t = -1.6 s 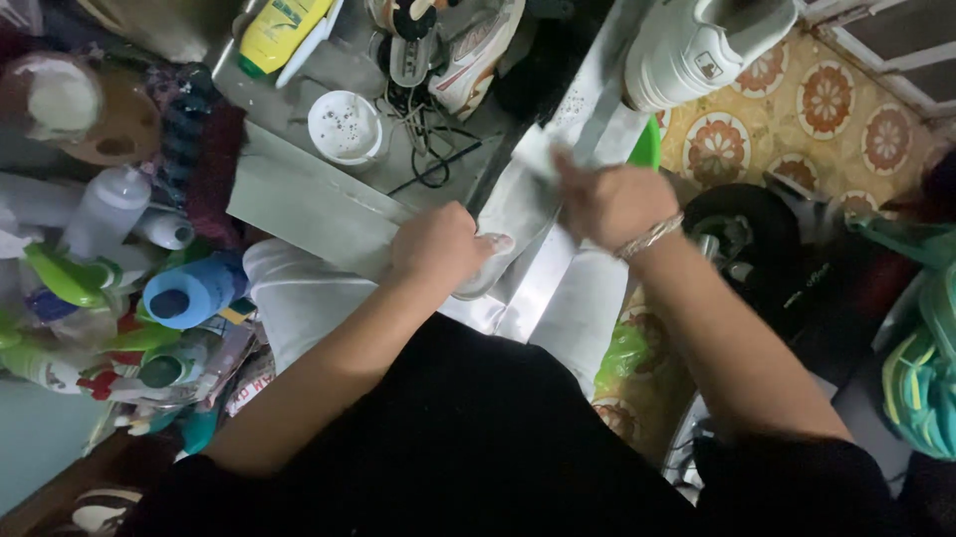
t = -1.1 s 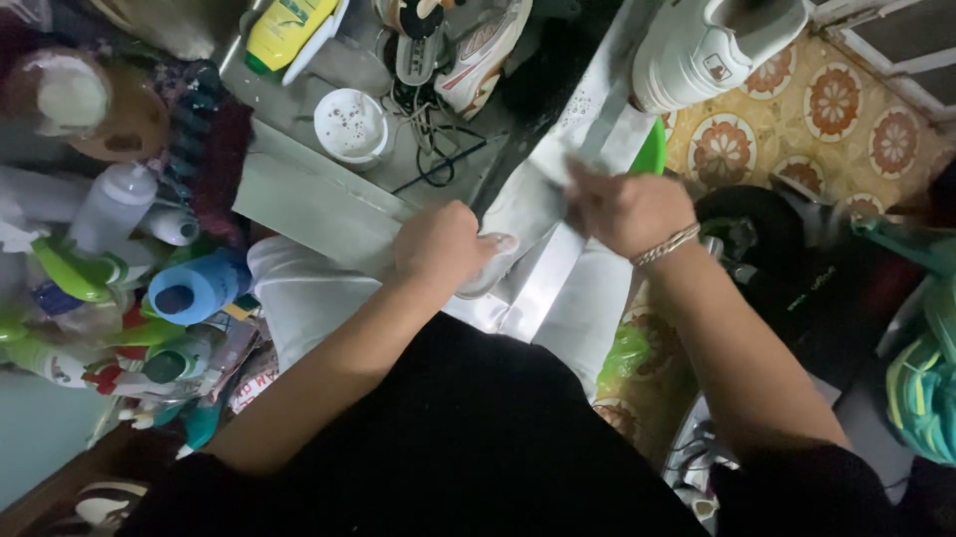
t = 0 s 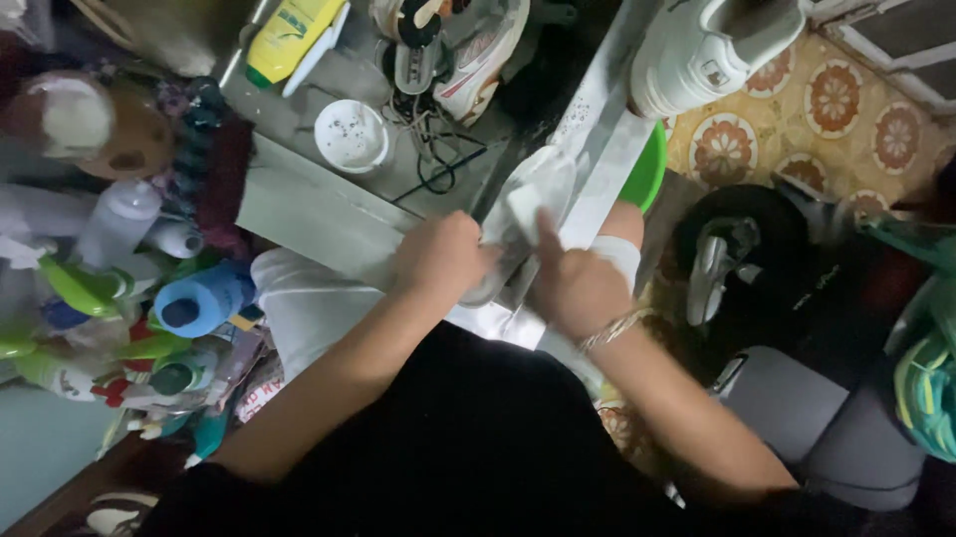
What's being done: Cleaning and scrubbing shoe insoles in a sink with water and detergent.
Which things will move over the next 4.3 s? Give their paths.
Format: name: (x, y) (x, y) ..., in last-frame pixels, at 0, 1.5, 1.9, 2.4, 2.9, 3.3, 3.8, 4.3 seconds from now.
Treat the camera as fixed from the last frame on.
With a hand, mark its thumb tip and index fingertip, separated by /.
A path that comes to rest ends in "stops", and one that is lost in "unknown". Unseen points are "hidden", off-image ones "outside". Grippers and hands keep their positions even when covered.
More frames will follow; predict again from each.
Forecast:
grey-white shoe insole: (526, 209) (450, 14) (449, 12) (442, 21) (447, 13) outside outside outside
white scrub brush with blue bristles: (529, 216) outside outside outside outside outside outside outside
left hand: (498, 251)/(470, 253) outside outside outside outside outside outside outside
right hand: (541, 281)/(537, 221) (466, 1)/outside outside (464, 1)/outside outside outside outside outside

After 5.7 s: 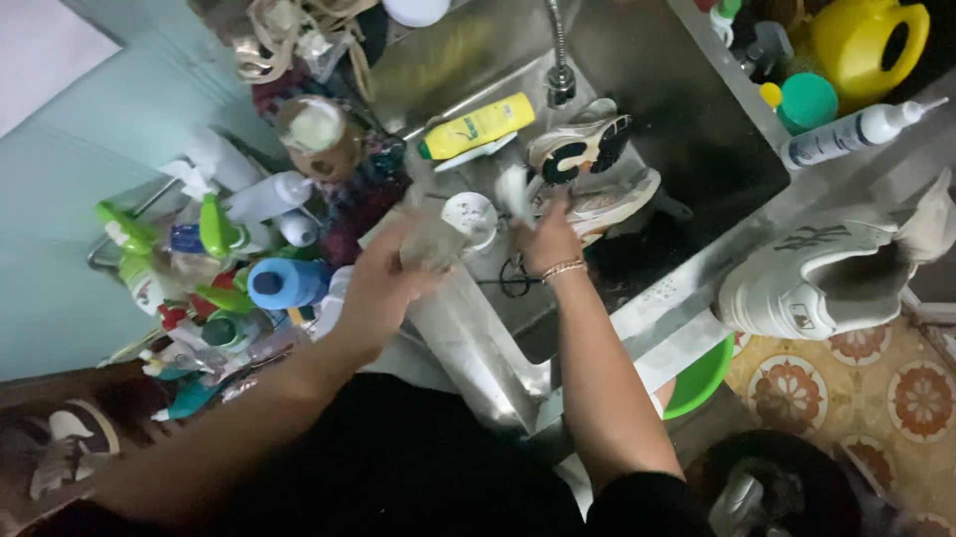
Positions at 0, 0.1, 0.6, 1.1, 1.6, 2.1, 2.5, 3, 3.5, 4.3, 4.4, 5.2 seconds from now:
grey-white shoe insole: (429, 231) (440, 248) (443, 274) (485, 357) (510, 357) (510, 361) (498, 380) (516, 367) (513, 366) (502, 386) (517, 369) (520, 367)
white scrub brush with blue bristles: (517, 197) (486, 218) (529, 205) (509, 355) (502, 376) (487, 389) (525, 371) (493, 393) (481, 396) (519, 377) (492, 400) (493, 399)
left hand: (429, 258)/(421, 208) (419, 295)/(425, 255) (418, 332)/(426, 300) (483, 381)/(491, 323) (488, 396)/(503, 330) (491, 395)/(506, 332) (490, 404)/(510, 346) (483, 410)/(503, 347) (482, 413)/(508, 359) (477, 418)/(503, 359) (481, 419)/(505, 353) (483, 423)/(507, 354)
right hand: (526, 209)/(556, 191) (489, 233)/(499, 210) (529, 235)/(530, 204) (505, 392)/(511, 359) (499, 424)/(507, 398) (503, 424)/(504, 415) (528, 427)/(516, 409) (503, 442)/(490, 414) (530, 426)/(508, 397) (541, 407)/(524, 399) (518, 429)/(497, 412) (537, 425)/(514, 401)

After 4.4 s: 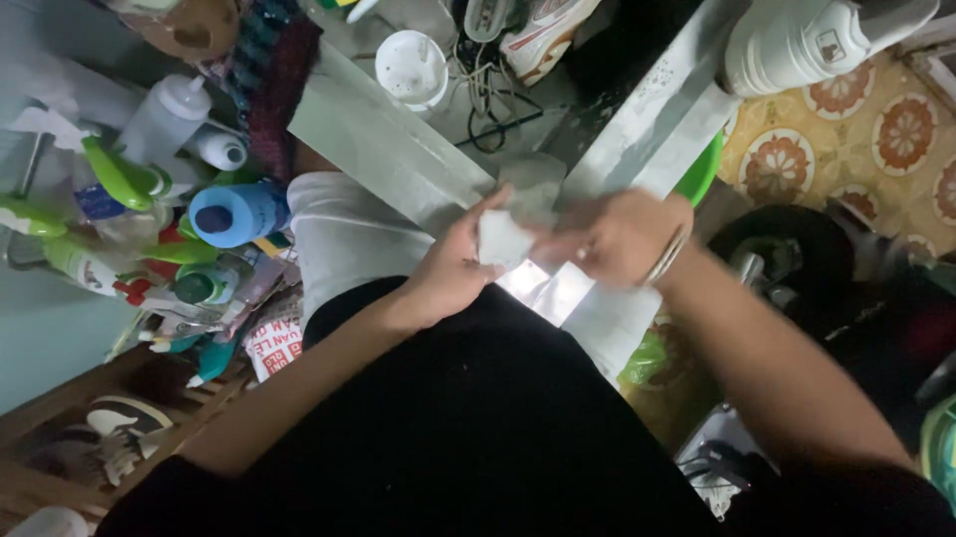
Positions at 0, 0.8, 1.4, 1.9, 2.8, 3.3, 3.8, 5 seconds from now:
grey-white shoe insole: (526, 201) (528, 198) (523, 206) (530, 209) (520, 215) (522, 211) (435, 148) (489, 154)
white scrub brush with blue bristles: (511, 240) (512, 241) (541, 240) (536, 251) (544, 241) (546, 239) (532, 78) (565, 135)
left hand: (506, 267)/(506, 191) (510, 269)/(509, 191) (518, 264)/(505, 186) (504, 266)/(509, 186) (522, 264)/(511, 191) (517, 258)/(511, 191) (444, 231)/(424, 144) (483, 150)/(470, 126)
right hand: (548, 258)/(521, 250) (566, 249)/(534, 235) (554, 278)/(545, 263) (550, 295)/(542, 259) (559, 278)/(560, 239) (558, 274)/(562, 241) (549, 112)/(552, 64) (537, 196)/(551, 140)

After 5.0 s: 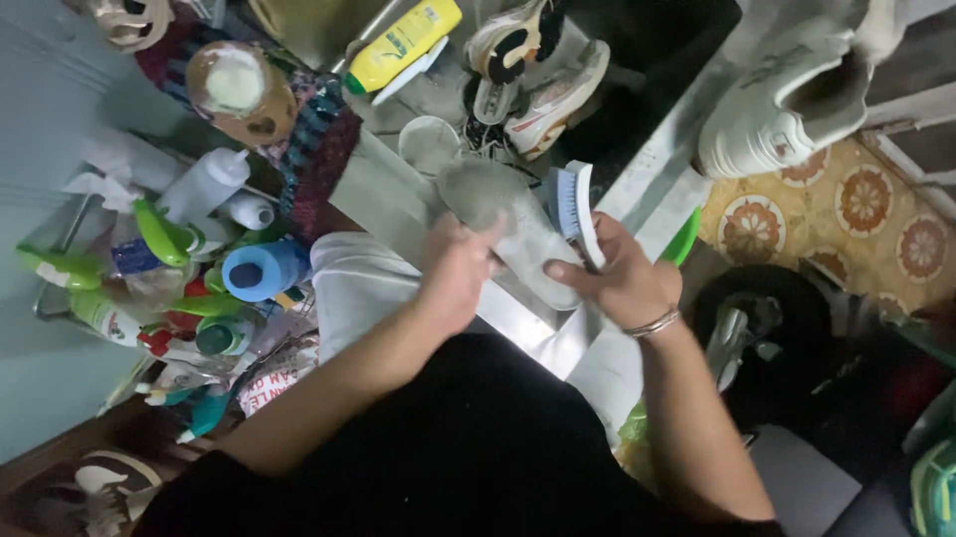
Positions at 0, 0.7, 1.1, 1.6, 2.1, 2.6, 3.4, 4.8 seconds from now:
grey-white shoe insole: (511, 227) (584, 258) (593, 265) (606, 248) (588, 255) (594, 248) stops
white scrub brush with blue bristles: (578, 213) (661, 200) (604, 260) (582, 285) (620, 236) (603, 250) (570, 284) (577, 279)
left hand: (506, 224)/(493, 201) (553, 311)/(557, 240) (564, 299)/(566, 249) (548, 290)/(625, 217) (561, 303)/(611, 210) (561, 295)/(608, 208) (556, 292)/(602, 210) (560, 303)/(600, 207)
right hand: (554, 265)/(565, 216) (657, 226)/(685, 192) (597, 317)/(622, 266) (567, 337)/(599, 287) (580, 292)/(616, 247) (583, 296)/(624, 257) (570, 332)/(582, 281) (577, 327)/(583, 279)

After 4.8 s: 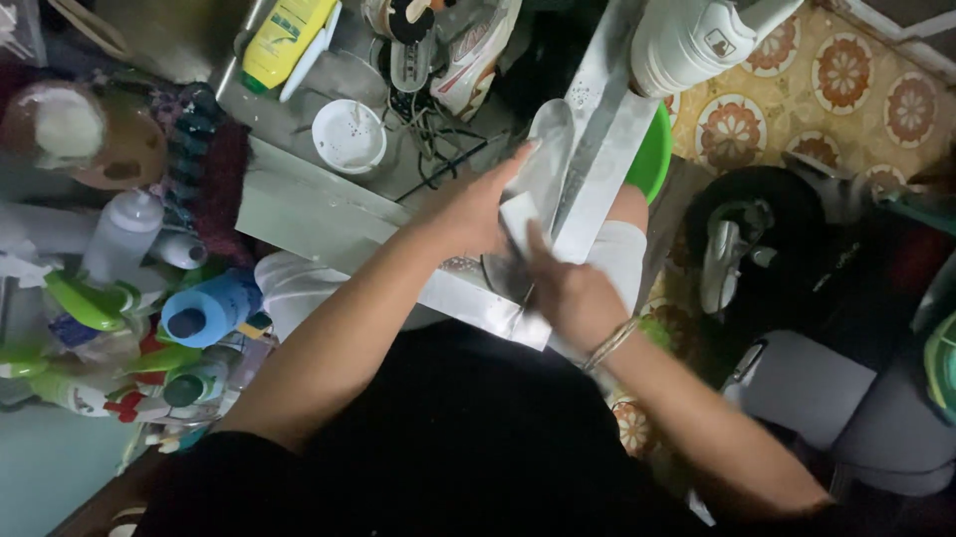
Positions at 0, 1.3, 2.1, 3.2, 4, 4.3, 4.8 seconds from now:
grey-white shoe insole: (536, 186) (516, 206) (517, 200) (520, 180) (502, 212) (525, 187) (532, 187)
white scrub brush with blue bristles: (523, 225) (535, 174) (534, 172) (520, 81) (35, 101) (367, 41) (531, 203)
left hand: (516, 254)/(531, 141) (512, 270)/(527, 138) (506, 264)/(513, 138) (515, 247)/(508, 124) (508, 207)/(517, 136) (511, 210)/(525, 118) (508, 248)/(548, 138)
right hand: (538, 273)/(528, 223) (553, 225)/(541, 206) (560, 206)/(543, 170) (546, 151)/(525, 95) (88, 107)/(87, 79) (415, 98)/(387, 46) (549, 238)/(548, 200)

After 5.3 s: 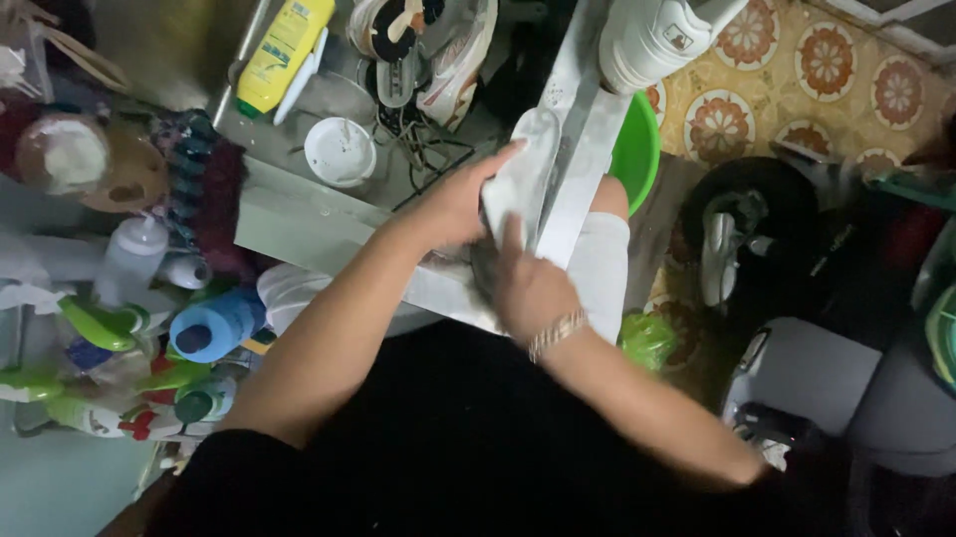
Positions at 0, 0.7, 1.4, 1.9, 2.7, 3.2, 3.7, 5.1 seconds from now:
grey-white shoe insole: (523, 186) (519, 186) (518, 186) (511, 189) (512, 186) (513, 196) (508, 200) (440, 109)
white scrub brush with blue bristles: (502, 212) (501, 229) (507, 232) (524, 165) (520, 179) (531, 182) (543, 133) (564, 112)
left hand: (498, 245)/(527, 145) (505, 234)/(518, 142) (489, 251)/(514, 139) (504, 250)/(507, 139) (504, 252)/(507, 140) (501, 262)/(507, 151) (503, 256)/(503, 163) (445, 141)/(414, 75)
right hand: (511, 273)/(525, 217) (511, 279)/(525, 221) (516, 287)/(529, 220) (512, 244)/(535, 183) (519, 249)/(539, 184) (518, 247)/(547, 179) (532, 199)/(553, 143) (550, 145)/(558, 129)

